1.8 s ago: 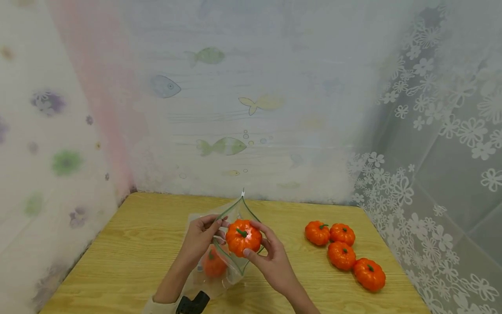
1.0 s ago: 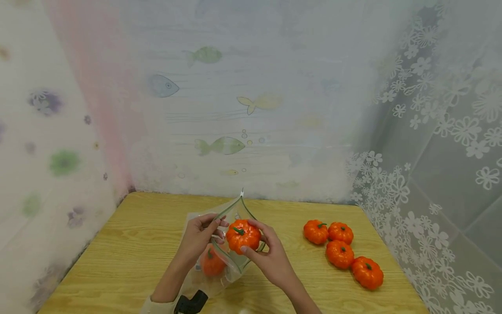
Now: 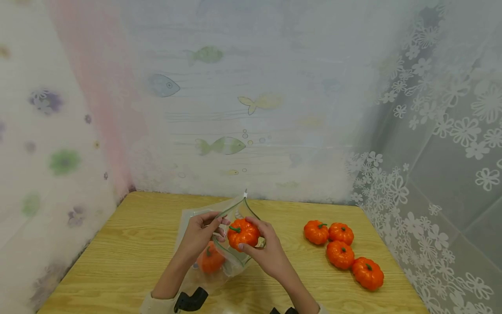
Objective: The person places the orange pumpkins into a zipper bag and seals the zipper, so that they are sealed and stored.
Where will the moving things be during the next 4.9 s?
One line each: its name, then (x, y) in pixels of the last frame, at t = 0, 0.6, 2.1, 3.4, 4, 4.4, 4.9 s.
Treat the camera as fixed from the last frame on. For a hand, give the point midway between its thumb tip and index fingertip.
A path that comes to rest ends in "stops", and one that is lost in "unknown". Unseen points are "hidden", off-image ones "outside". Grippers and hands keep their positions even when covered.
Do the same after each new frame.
orange pumpkin: (243, 235) (244, 236) (234, 245) stops
right hand: (239, 230) (238, 231) (279, 229) (335, 244) (359, 255) (362, 263) (369, 265)

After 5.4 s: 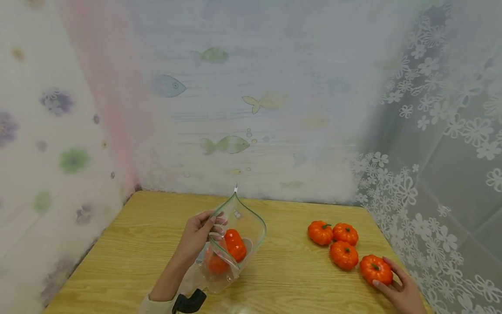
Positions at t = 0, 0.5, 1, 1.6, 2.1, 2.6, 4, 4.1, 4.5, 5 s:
orange pumpkin: (376, 271) (373, 267) (369, 257) (360, 244) (344, 249) (319, 252) (271, 258) (270, 256) (262, 248) (253, 235)
right hand: (375, 266) (371, 262) (370, 253) (362, 240) (347, 244) (322, 249) (275, 255) (274, 254) (268, 247) (257, 238)

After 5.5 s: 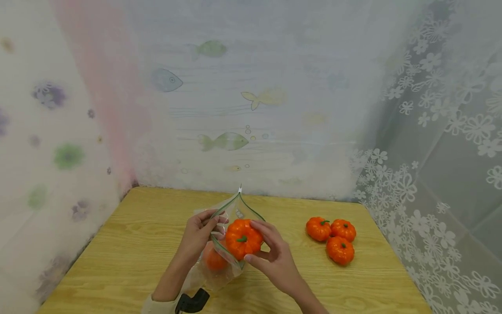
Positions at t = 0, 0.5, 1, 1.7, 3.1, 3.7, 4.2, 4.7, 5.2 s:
clear zipper bag: (226, 241) (226, 239) (225, 240) (224, 240) (227, 238) (230, 237) (231, 238) (227, 233) (235, 224)
orange pumpkin: hidden hidden hidden hidden hidden (223, 250) (223, 252) (222, 251) (233, 240)
orange pumpkin: (243, 240) (243, 233) (245, 235) (244, 236) (247, 231) (248, 228) (247, 230) (245, 226) (232, 219)
left hand: (220, 215) (222, 213) (223, 212) (225, 212) (230, 211) (234, 208) (234, 207) (229, 199) (224, 188)
right hand: (245, 237) (243, 227) (243, 229) (239, 232) (242, 223) (244, 219) (244, 220) (246, 213) (298, 206)

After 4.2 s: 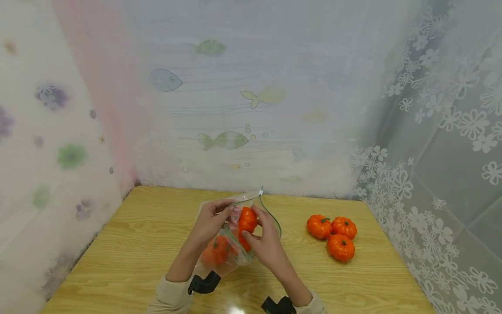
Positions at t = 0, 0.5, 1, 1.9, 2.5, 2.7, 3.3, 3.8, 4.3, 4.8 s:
clear zipper bag: (231, 235) (227, 231) (235, 221) (233, 218) stops
orange pumpkin: (223, 249) (222, 248) (232, 237) (235, 231) stops
orange pumpkin: (247, 228) (244, 224) (232, 216) (220, 236) stops
left hand: (234, 205) (229, 197) (223, 186) (216, 181) stops
right hand: (244, 217) (246, 210) (296, 203) (321, 221) (336, 226) (337, 230) (339, 239) (341, 249) (340, 246) (337, 243)

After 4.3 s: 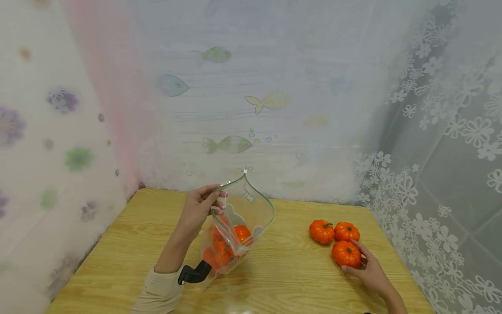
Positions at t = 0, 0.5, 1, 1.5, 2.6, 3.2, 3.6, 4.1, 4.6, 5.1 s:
orange pumpkin: (346, 255) (342, 251) (332, 251) (316, 251) (301, 248) (294, 238) (285, 232) (273, 226) (261, 218) (249, 217)
right hand: (344, 252) (341, 249) (330, 248) (318, 249) (303, 243) (296, 235) (288, 230) (275, 224) (262, 217) (248, 214)

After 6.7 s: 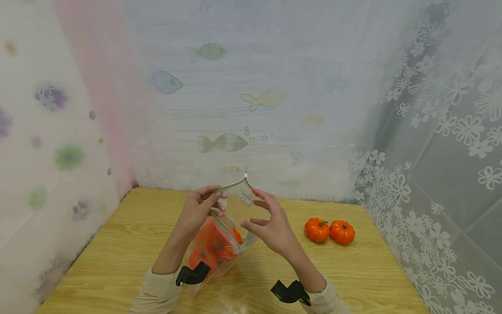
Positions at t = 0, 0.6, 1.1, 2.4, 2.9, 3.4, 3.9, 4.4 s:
orange pumpkin: (317, 230) (317, 230) (317, 230) (312, 226) (309, 223) (311, 221) (307, 221) (297, 223)
left hand: (221, 190) (213, 186) (212, 189) (215, 203) (211, 199) (212, 200) stops
right hand: (245, 205) (289, 204) (312, 225) (315, 227) (312, 224) (312, 222) (308, 221) (300, 223)

